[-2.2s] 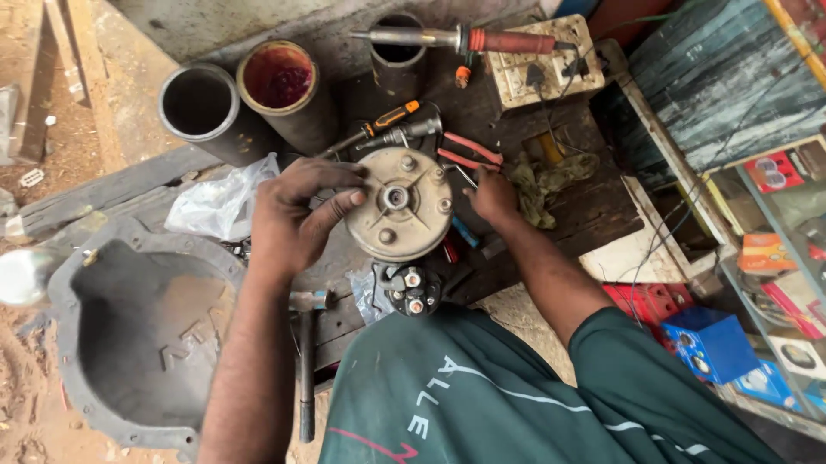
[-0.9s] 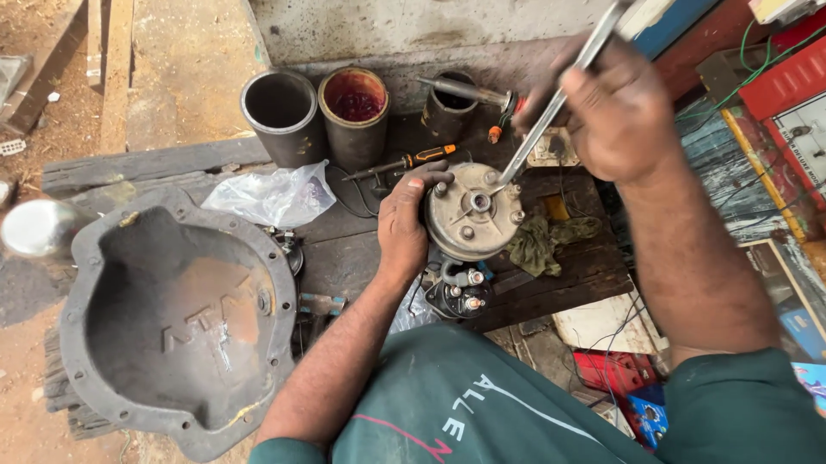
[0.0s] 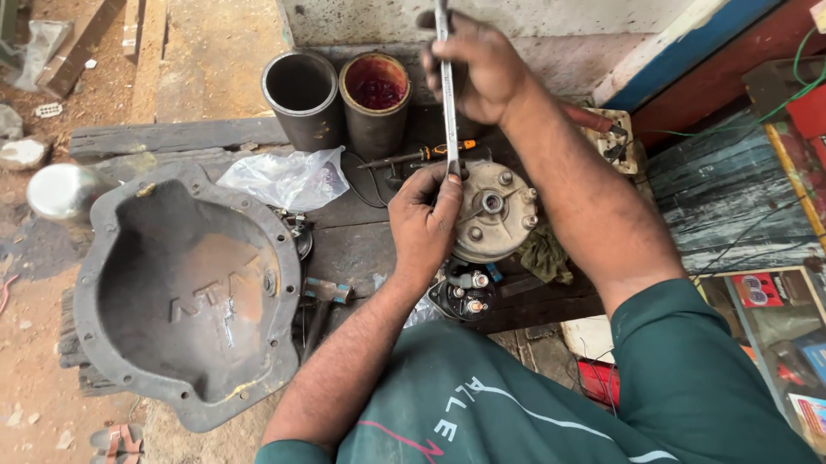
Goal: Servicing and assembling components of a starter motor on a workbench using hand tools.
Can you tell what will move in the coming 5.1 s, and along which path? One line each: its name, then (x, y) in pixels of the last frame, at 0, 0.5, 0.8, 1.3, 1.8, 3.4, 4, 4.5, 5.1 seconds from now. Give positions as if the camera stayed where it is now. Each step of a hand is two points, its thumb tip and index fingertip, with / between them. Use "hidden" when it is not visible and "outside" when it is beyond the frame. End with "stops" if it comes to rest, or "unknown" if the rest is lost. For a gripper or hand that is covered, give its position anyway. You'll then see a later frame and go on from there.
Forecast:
long silver ring spanner: (448, 88) (496, 97) (514, 100) (531, 116) (493, 89) hidden (402, 191) (391, 132) (383, 84)
starter motor with round metal end cover: (487, 218) (479, 212) (484, 212) (499, 212) (505, 208) (490, 205) (435, 183) (416, 187) (414, 185)
left hand: (453, 176)/(458, 173) (446, 171)/(453, 166) (451, 168)/(461, 165) (471, 168)/(483, 161) (470, 166)/(478, 160) (497, 298)/(452, 200) (397, 260)/(391, 168) (380, 236)/(368, 189) (376, 237)/(367, 183)
right hand: (436, 37)/(423, 28) (527, 35)/(526, 35) (553, 44)/(559, 45) (595, 63)/(591, 61) (517, 28)/(514, 45) (316, 105)/(319, 95) (381, 279)/(362, 272) unknown

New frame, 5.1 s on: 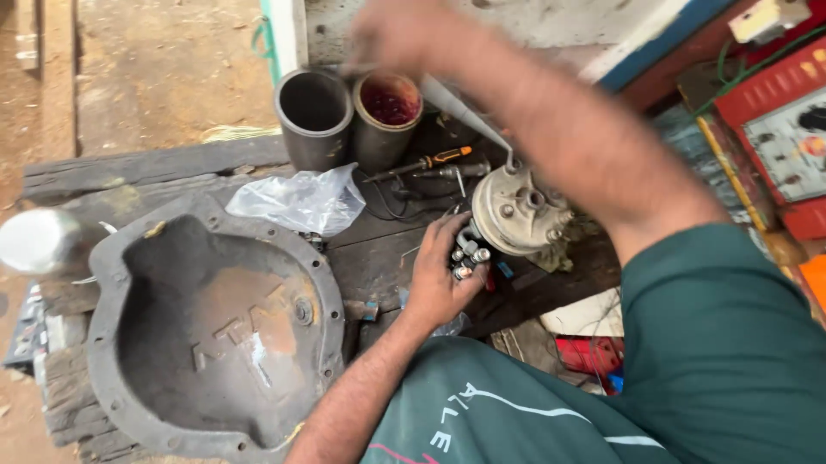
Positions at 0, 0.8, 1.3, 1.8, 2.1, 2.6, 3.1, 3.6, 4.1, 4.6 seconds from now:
long silver ring spanner: (458, 111) (447, 119) (566, 221) (529, 93) (587, 218) (503, 92) (543, 211) (544, 108) (510, 201) (561, 94)
starter motor with round metal end cover: (519, 210) (523, 202) (524, 203) (527, 212) (526, 204) (531, 210) (527, 193) (514, 197) (528, 195) (507, 200)
left hand: (479, 267)/(464, 214) (482, 262)/(470, 210) (487, 261)/(469, 208) (485, 263)/(475, 208) (486, 259)/(475, 205) (488, 261)/(483, 214) (490, 250)/(481, 204) (497, 252)/(471, 195) (504, 259)/(479, 196) (493, 251)/(465, 195)
right hand: (372, 66)/(364, 67) (367, 100)/(365, 96) (623, 286)/(618, 293) (498, 21)/(508, 21) (636, 269)/(648, 266) (450, 24)/(460, 11) (527, 332)/(543, 306) (538, 30)/(563, 42) (466, 289)/(468, 272) (580, 31)/(589, 45)

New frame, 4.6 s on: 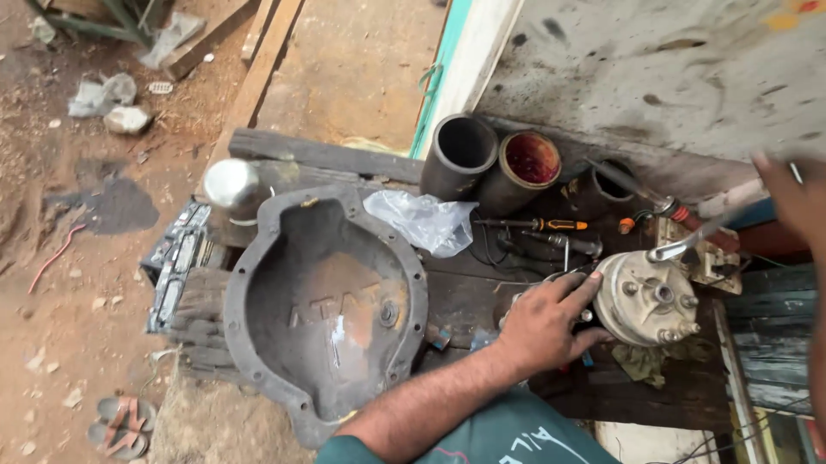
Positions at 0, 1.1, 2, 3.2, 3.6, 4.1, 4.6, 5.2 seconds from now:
long silver ring spanner: (718, 222) (767, 436) (766, 305) (790, 409) (693, 431) (772, 349) (710, 377) (765, 459)
starter motor with round metal end cover: (640, 298) (683, 318) (689, 318) (684, 331) (677, 325) (670, 321) (677, 320) (678, 317)
left hand: (605, 339)/(599, 276) (685, 368)/(712, 333) (700, 370)/(724, 351) (699, 376)/(713, 359) (716, 376)/(702, 343) (696, 355)/(670, 294) (707, 372)/(687, 332) (697, 374)/(693, 338)
right hand: (766, 170)/(769, 186) outside outside outside outside outside (582, 348)/(586, 334) outside

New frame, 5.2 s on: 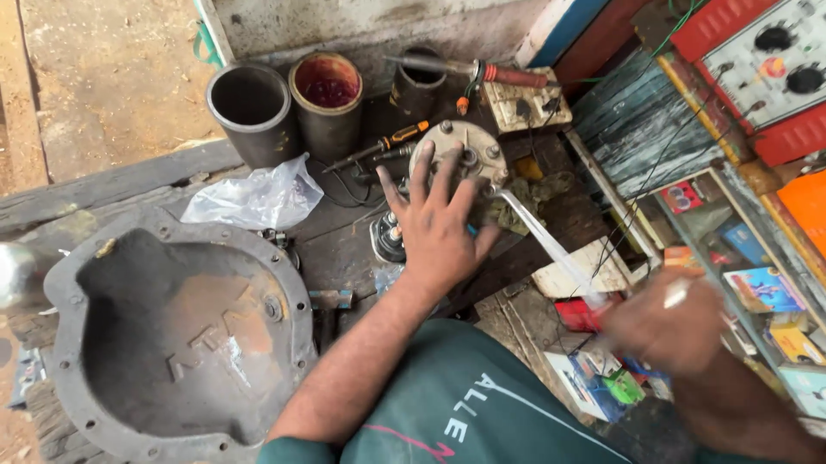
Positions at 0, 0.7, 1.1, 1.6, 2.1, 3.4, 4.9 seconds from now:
long silver ring spanner: (552, 247) (561, 171) (471, 266) (417, 155) (569, 223) (520, 129) (485, 90)
starter motor with round metal end cover: (454, 170) (448, 182) (450, 185) (453, 187) (466, 171) (466, 180) (457, 184)
left hand: (490, 210)/(474, 181) (482, 197)/(442, 166) (510, 208)/(436, 144) (506, 219)/(425, 153) (499, 217)/(422, 141) (456, 175)/(447, 152) (439, 170)/(439, 159)
right hand: (612, 318)/(614, 325) (610, 134)/(630, 133) (409, 375)/(422, 360) (324, 121)/(284, 118) (633, 236)/(632, 214) (571, 93)/(571, 88) (498, 26)/(509, 21)

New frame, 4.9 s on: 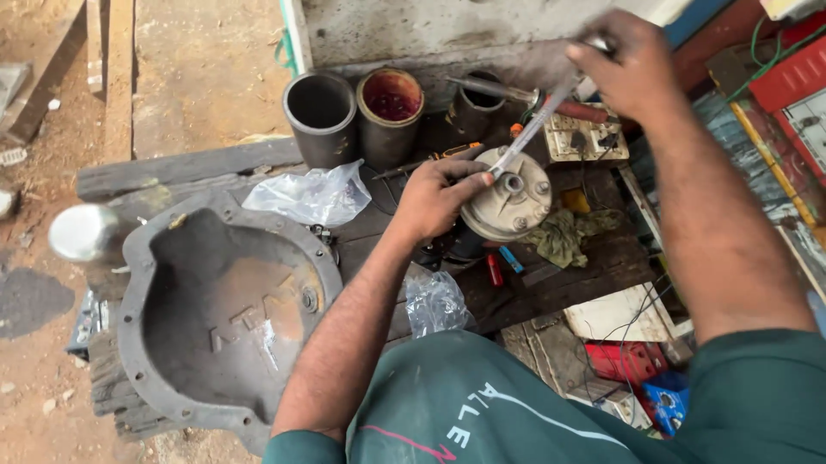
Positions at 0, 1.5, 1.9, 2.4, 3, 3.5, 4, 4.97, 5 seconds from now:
long silver ring spanner: (545, 112) (544, 108) (514, 247) (535, 105) (443, 216) (576, 161) (457, 193) hidden hidden
starter motor with round metal end cover: (503, 197) (507, 188) (512, 184) (510, 192) (508, 191) (504, 184) (507, 187) (514, 169) (505, 209)
left hand: (488, 181)/(490, 171) (502, 245)/(470, 151) (507, 243)/(474, 152) (502, 249)/(470, 160) (491, 238)/(476, 169) (500, 245)/(473, 156) (498, 238)/(462, 158) (496, 239)/(484, 172) (499, 241)/(485, 172)
right hand: (567, 52)/(579, 49) (556, 29)/(552, 9) (542, 345)/(504, 328) (521, 34)/(524, 15) (358, 275)/(341, 260) (629, 125)/(624, 99) (345, 234)/(345, 221) (343, 186)/(302, 172) (357, 144)/(315, 124)

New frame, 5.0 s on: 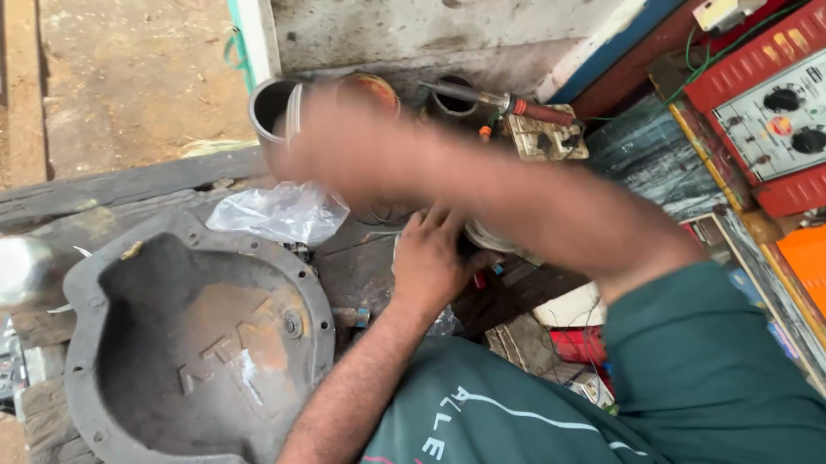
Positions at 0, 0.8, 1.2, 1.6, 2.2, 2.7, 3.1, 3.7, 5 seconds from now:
long silver ring spanner: hidden (496, 270) (450, 271) (542, 274) (641, 266) (564, 254) (533, 126) (620, 190) (632, 228)
starter motor with round metal end cover: (493, 226) (503, 207) (496, 211) (522, 215) (529, 210) (529, 210) (530, 215) (530, 211) (532, 207)
left hand: (489, 257)/(470, 191) (489, 256)/(454, 177) (478, 253)/(450, 178) (529, 213)/(533, 189) (570, 214)/(571, 200) (554, 217)/(568, 184) (514, 278)/(469, 178) (518, 257)/(489, 181) (571, 192)/(562, 183)
right hand: (336, 175)/(288, 158) (484, 379)/(446, 376) (383, 379)/(327, 370) (481, 406)/(481, 394) (683, 305)/(681, 294) (486, 348)/(463, 323) (493, 45)/(489, 42) (675, 165)/(685, 167) (696, 259)/(694, 254)

